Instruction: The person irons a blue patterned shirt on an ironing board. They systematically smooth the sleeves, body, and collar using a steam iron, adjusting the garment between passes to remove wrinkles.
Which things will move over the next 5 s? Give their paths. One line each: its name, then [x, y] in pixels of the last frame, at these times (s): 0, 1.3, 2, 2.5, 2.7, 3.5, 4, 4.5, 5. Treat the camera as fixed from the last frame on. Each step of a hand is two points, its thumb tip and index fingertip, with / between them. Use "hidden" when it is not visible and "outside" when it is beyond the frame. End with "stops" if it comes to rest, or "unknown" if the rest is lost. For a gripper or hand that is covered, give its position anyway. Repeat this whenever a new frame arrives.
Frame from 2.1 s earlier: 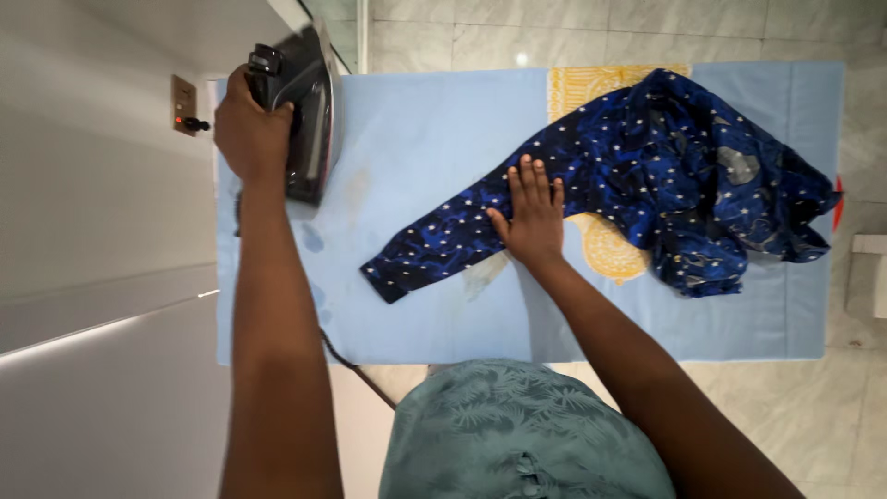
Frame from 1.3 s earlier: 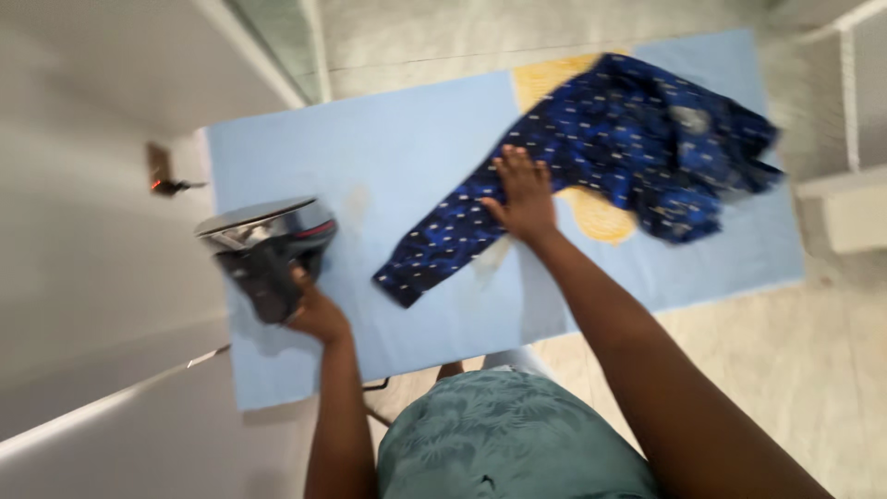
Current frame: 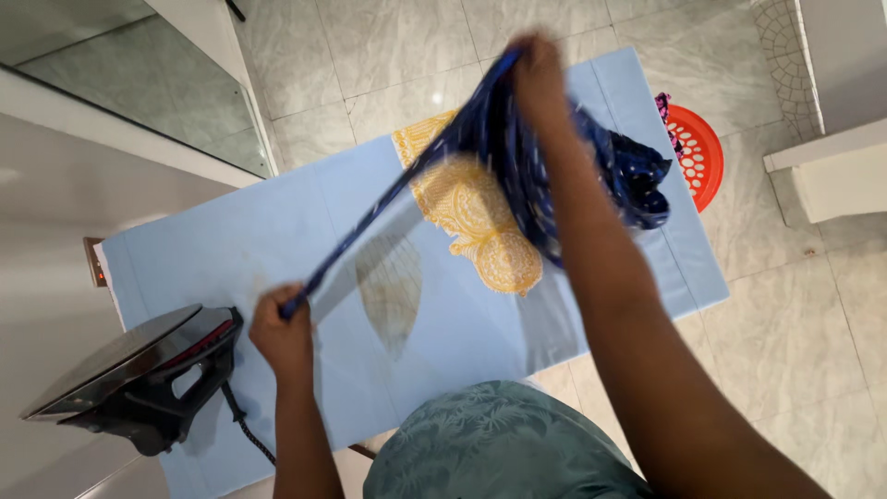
black steam iron: [146, 377] [146, 377] [146, 377] [149, 372] [259, 344] [534, 285] [500, 318] [542, 289] [491, 316]
blue star-patterned shirt: [534, 159] [525, 237] [535, 216] [541, 225] [548, 224] [546, 212] [547, 214] [551, 214] [541, 213]
left hand: [302, 296]/[298, 293] [269, 420]/[269, 403] [282, 386]/[255, 388] [190, 384]/[161, 389] [279, 372]/[242, 377] [561, 280]/[550, 234] [513, 334]/[525, 284] [563, 278]/[533, 244] [501, 336]/[514, 284]
right hand: [523, 53]/[517, 42] [358, 379]/[366, 332] [477, 286]/[494, 251] [571, 296]/[571, 290] [600, 295]/[632, 292] [606, 278]/[615, 282] [602, 287]/[615, 286] [599, 294]/[609, 284] [596, 297]/[609, 277]

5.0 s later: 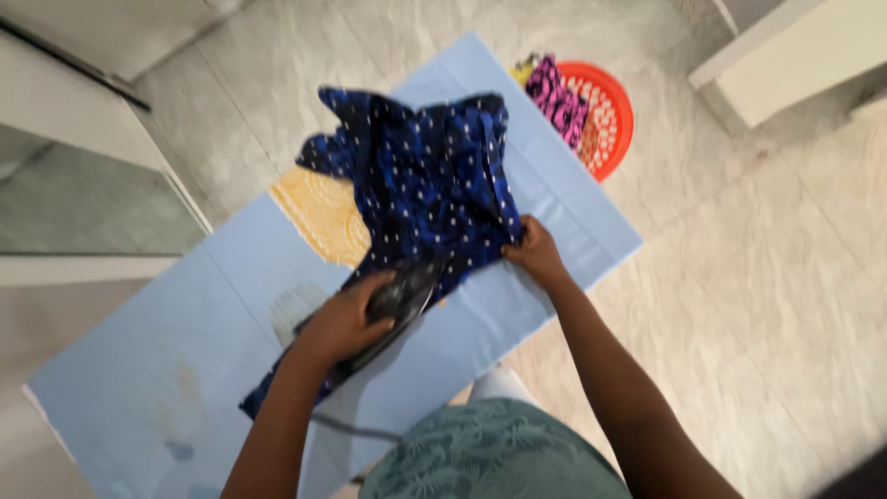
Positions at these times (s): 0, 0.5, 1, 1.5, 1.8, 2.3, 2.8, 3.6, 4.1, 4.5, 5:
black steam iron: [377, 308] [362, 312] [374, 305] [290, 366] [266, 385] [247, 395] [380, 293] [330, 327] [237, 330] [62, 375] [75, 443]
blue star-patterned shirt: [423, 191] [429, 188] [411, 196] [404, 193] [396, 192] [417, 192] stops
left hand: [392, 323]/[389, 270] [375, 307]/[344, 273] [360, 305]/[341, 294] [237, 407]/[222, 413] [222, 407]/[221, 401] [236, 385]/[210, 372] [312, 355]/[276, 338] [333, 328]/[298, 291] [226, 324]/[208, 296] [90, 412]/[41, 408] [108, 454]/[54, 462]
right hand: [503, 251]/[509, 228] [513, 240]/[524, 198] [402, 306]/[409, 273] [294, 361]/[281, 307] [280, 378]/[265, 324] [259, 390]/[246, 339] [377, 282]/[394, 237] [462, 296]/[458, 282] [425, 305]/[414, 285] [318, 374]/[309, 327] [308, 373]/[302, 327]

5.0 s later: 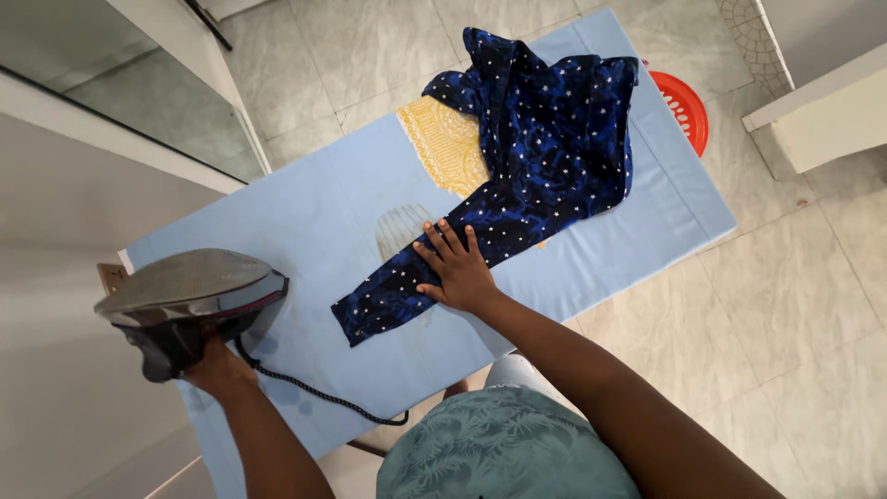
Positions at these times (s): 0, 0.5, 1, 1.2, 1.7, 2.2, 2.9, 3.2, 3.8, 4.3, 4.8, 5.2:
blue star-patterned shirt: [547, 152] [547, 152] [531, 153] [539, 141] [544, 155] [543, 141] [366, 163] [405, 186] [398, 176] [407, 175] [399, 182] [399, 178]
left hand: [213, 328]/[167, 322] [262, 336]/[221, 350] [508, 222]/[512, 216] [599, 164]/[596, 159] [548, 184]/[547, 142] [502, 169]/[489, 161] [335, 72]/[322, 19] [423, 148]/[390, 105] [406, 222]/[402, 220] [455, 187]/[446, 176] [521, 195]/[520, 182] [469, 187]/[457, 170]
right hand: [417, 290]/[418, 246] [433, 295]/[432, 258] [604, 148]/[647, 132] [573, 167]/[590, 147] [607, 174]/[607, 165] [663, 68]/[671, 48] [682, 137]/[658, 126] [660, 158]/[651, 154] [650, 176]/[642, 163] [665, 146]/[655, 160] [638, 158]/[639, 169] [641, 192]/[662, 202]

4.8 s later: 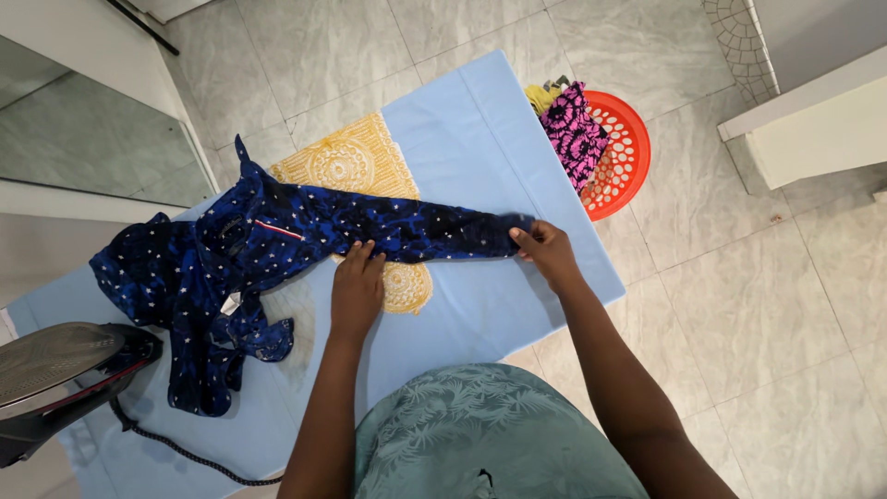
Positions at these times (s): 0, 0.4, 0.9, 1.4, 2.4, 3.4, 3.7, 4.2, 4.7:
blue star-patterned shirt: [252, 256] [253, 254] [246, 259] [234, 268] [241, 196] [473, 213] [475, 208] [466, 201] [464, 189]
left hand: [380, 273]/[381, 257] [326, 262]/[313, 245] [288, 276]/[288, 264] [348, 257]/[354, 267] [129, 380]/[107, 373] [216, 357]/[202, 366] [223, 345]/[204, 358] [183, 339]/[185, 344] [193, 347]/[183, 332]
right hand: [513, 231]/[519, 239] [518, 266]/[546, 274] [512, 298]/[538, 296] [437, 282]/[448, 280] [301, 25]/[299, 22] [466, 298]/[475, 283] [431, 275]/[452, 261] [442, 236]/[451, 227] [421, 247]/[435, 209]

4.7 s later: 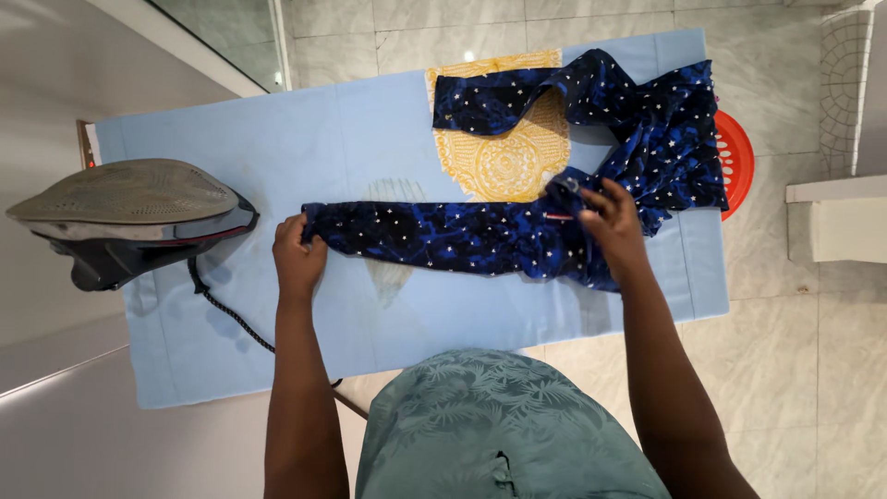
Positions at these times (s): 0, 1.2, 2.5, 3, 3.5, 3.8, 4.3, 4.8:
black steam iron: [136, 219] [136, 219] [136, 219] [147, 196] [345, 260] [443, 277] [550, 254] [524, 226]
blue star-patterned shirt: [617, 177] [613, 188] [602, 190] [602, 190] [602, 190] [602, 190] [606, 205] [596, 201]
left hand: [316, 234]/[313, 215] [328, 228]/[316, 248] [332, 219]/[293, 198] [169, 240]/[120, 222] [354, 249]/[314, 245] [463, 279]/[442, 229] [578, 245]/[535, 207] [545, 204]/[502, 179]
right hand: [586, 216]/[604, 186] [542, 239]/[563, 239] [439, 255]/[451, 208] [435, 262]/[457, 209] [472, 257]/[488, 225] [574, 264]/[603, 248] [589, 268]/[595, 251] [583, 274]/[588, 249]

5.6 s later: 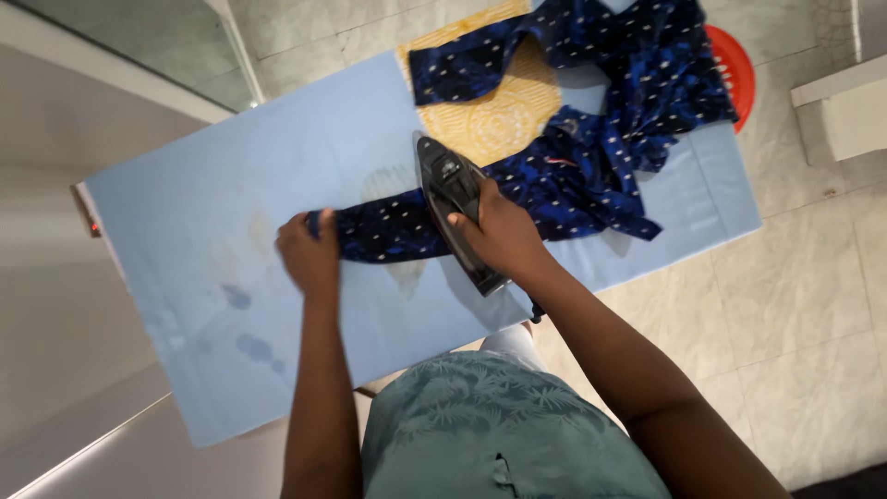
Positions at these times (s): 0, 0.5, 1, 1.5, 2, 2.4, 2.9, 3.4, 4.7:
black steam iron: [463, 213] [367, 222] [404, 248] [542, 231] [458, 232] [422, 224] [566, 203] [366, 230] [271, 126]
blue star-patterned shirt: [603, 146] [592, 143] [605, 137] [606, 145] [627, 154] [628, 134] stops
left hand: [328, 209]/[305, 214] [318, 208]/[313, 218] [321, 208]/[316, 215] [232, 240]/[262, 228] [333, 210]/[337, 207] [421, 207]/[374, 173] [576, 190]/[524, 148] [376, 216]/[333, 185] [269, 131]/[227, 109]
right hand: [454, 216]/[482, 183] [345, 216]/[376, 197] [386, 245]/[417, 217] [545, 222]/[569, 219] [434, 229]/[457, 205] [536, 194]/[539, 194] [643, 187]/[610, 184] [429, 206]/[422, 186] [379, 246]/[394, 193]

